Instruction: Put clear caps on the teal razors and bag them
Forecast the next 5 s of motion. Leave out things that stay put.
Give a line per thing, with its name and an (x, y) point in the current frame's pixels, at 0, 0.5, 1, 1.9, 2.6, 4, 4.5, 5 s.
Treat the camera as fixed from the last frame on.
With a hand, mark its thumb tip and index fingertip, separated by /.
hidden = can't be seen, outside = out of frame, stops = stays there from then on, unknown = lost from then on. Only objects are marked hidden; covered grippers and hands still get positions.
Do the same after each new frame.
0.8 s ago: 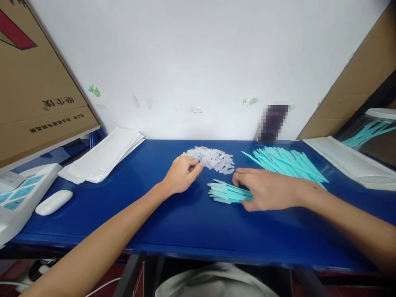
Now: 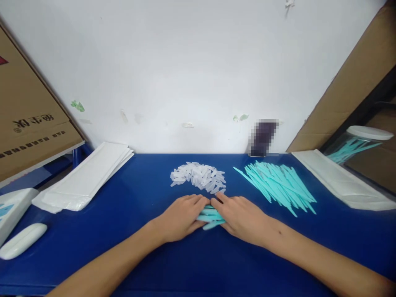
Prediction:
bunch of capped teal razors: (212, 216) (224, 201) (231, 202) (219, 212) (193, 214) hidden hidden hidden
white bubble mailer: (88, 174) (88, 174) (88, 174) outside (67, 235) (375, 164) (358, 185) (340, 187)
left hand: (206, 221)/(208, 211) (243, 198)/(251, 198) (266, 214)/(270, 197) (44, 141)/(38, 132) (108, 224)/(129, 200) unknown
right hand: (222, 219)/(214, 208) (208, 213)/(207, 202) (206, 198)/(211, 208) (204, 222)/(226, 223) (208, 216)/(208, 213) outside (382, 168)/(392, 193) (297, 162)/(300, 167)

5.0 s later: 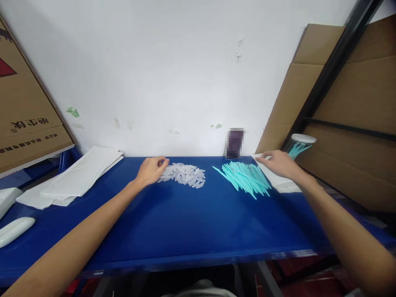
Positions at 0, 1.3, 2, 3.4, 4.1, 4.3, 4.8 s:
bunch of uncapped teal razors: hidden (232, 163) (183, 207) (188, 211) (187, 215) stops
left hand: (168, 161)/(166, 168) (148, 163)/(149, 170) (169, 185)/(167, 191) (176, 207)/(181, 196) (175, 199)/(181, 196) stops
right hand: (256, 158)/(260, 163) (232, 172)/(238, 176) (184, 212)/(191, 202) (192, 208)/(190, 212) (190, 210)/(187, 210) stops

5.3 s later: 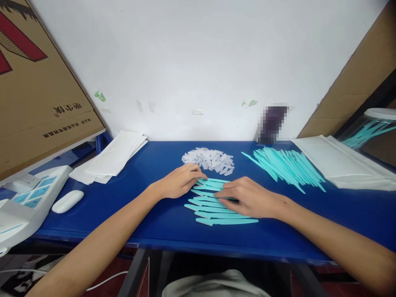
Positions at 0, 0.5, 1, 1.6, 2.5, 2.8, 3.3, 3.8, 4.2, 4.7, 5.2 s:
few teal razors: hidden hidden (214, 182) (214, 181) (243, 184) (249, 162) hidden hidden hidden hidden hidden
left hand: (200, 178)/(208, 180) (201, 178)/(208, 180) (201, 178)/(208, 180) (200, 178)/(210, 179) (202, 180)/(209, 180) (202, 179)/(207, 179) (197, 170)/(197, 173) (188, 161)/(180, 173) (187, 163)/(190, 159) (191, 168)/(196, 163) (195, 172)/(200, 170)
right hand: (220, 199)/(218, 205) (220, 193)/(215, 192) (219, 196)/(214, 196) (220, 192)/(216, 194) (258, 188)/(270, 194) (258, 169)/(263, 174) (231, 174)/(236, 179) (224, 192)/(221, 190) (223, 192)/(221, 193) (225, 184)/(224, 188) (228, 187)/(227, 190)

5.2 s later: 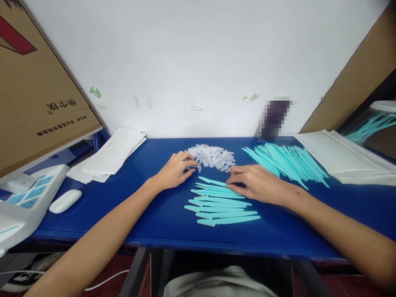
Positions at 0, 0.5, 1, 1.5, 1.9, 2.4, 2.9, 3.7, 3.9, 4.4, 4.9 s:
teal razor: (217, 182) (224, 177) (227, 176) (225, 176) (223, 174) (220, 176) stops
teal razor: hidden hidden hidden hidden hidden (219, 187) (219, 187) (224, 181) (225, 182) (226, 171) (221, 174)
clear razor cap: (199, 167) (201, 171) (204, 171) (202, 172) (203, 173) (206, 175) (201, 175) stops
clear razor cap: hidden hidden hidden hidden hidden hidden (194, 168) (200, 169) (202, 169) (202, 165) (206, 169)
left hand: (195, 170)/(200, 167) (197, 170)/(200, 172) (200, 172)/(200, 173) (199, 172)/(200, 173) (200, 172)/(201, 174) (204, 174)/(205, 175) (191, 168)/(194, 169) (199, 171)/(200, 168) (199, 169)/(200, 170) (200, 165)/(202, 164) (204, 169)/(205, 169)
right hand: (229, 184)/(228, 187) (235, 178)/(238, 184) (237, 176)/(239, 181) (235, 176)/(238, 181) (233, 175)/(235, 179) (226, 176)/(225, 179) (229, 187)/(227, 189) (238, 183)/(242, 190) (239, 184)/(240, 188) (237, 178)/(241, 182) (233, 179)/(233, 183)

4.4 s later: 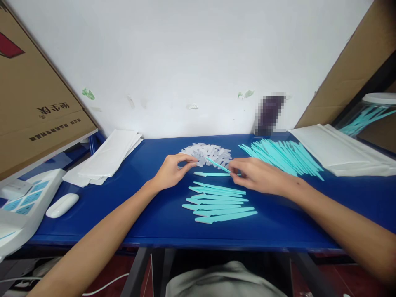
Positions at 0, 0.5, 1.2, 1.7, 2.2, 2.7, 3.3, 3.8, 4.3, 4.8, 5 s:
teal razor: (223, 168) (218, 172) (219, 179) (219, 179) (219, 179) (219, 179) (219, 179) hidden hidden hidden hidden
teal razor: hidden (219, 189) (215, 186) (213, 178) (214, 169) (215, 164) (215, 170) (213, 173) (213, 173) (213, 173) hidden
teal razor: hidden hidden hidden hidden (218, 188) (218, 188) (218, 188) (218, 188) (216, 188) (216, 185) (214, 173)
clear razor cap: (199, 163) (203, 168) (202, 178) (202, 178) (202, 178) (202, 178) (202, 178) hidden hidden hidden hidden
clear razor cap: hidden hidden (185, 170) (192, 157) (188, 156) (194, 163) (202, 169) (198, 172) (198, 172) (198, 172) hidden
left hand: (197, 164)/(199, 163) (201, 167)/(202, 167) (180, 171)/(181, 172) (191, 162)/(196, 156) (191, 158)/(191, 156) (194, 166)/(193, 165) (202, 171)/(205, 170) (189, 163)/(193, 161) (189, 165)/(193, 163) (189, 169)/(195, 169) (189, 170)/(190, 172)
right hand: (233, 176)/(237, 179) (229, 176)/(230, 180) (227, 188)/(233, 192) (230, 180)/(230, 184) (231, 172)/(231, 177) (230, 165)/(232, 168) (226, 172)/(226, 175) (225, 188)/(225, 188) (230, 189)/(229, 191) (232, 188)/(233, 190) (230, 184)/(232, 186)

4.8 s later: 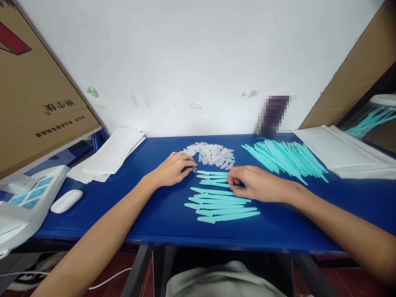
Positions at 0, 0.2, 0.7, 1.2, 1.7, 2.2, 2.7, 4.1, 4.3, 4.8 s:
teal razor: (219, 184) (217, 173) (217, 169) (217, 168) (217, 172) hidden hidden hidden hidden hidden
teal razor: hidden (217, 192) (217, 192) (217, 192) (217, 192) (217, 192) (217, 190) (226, 168) (223, 169) (217, 172)
clear razor cap: (194, 168) (194, 171) (196, 164) (197, 162) (206, 170) hidden hidden hidden hidden hidden
clear razor cap: hidden hidden hidden hidden hidden hidden (187, 159) (198, 165) (201, 166) (202, 168)
left hand: (192, 168)/(197, 169) (191, 169)/(192, 171) (193, 164)/(196, 165) (197, 165)/(199, 161) (208, 172)/(210, 170) (184, 158)/(188, 154) (187, 162)/(188, 158) (195, 163)/(199, 165) (200, 165)/(205, 166) (185, 163)/(179, 163)
right hand: (235, 188)/(236, 190) (233, 183)/(235, 185) (231, 175)/(233, 177) (230, 172)/(232, 177) (230, 175)/(233, 180) (228, 180)/(226, 177) (232, 191)/(233, 192) (236, 169)/(236, 171) (233, 171)/(235, 174) (228, 181)/(229, 182)

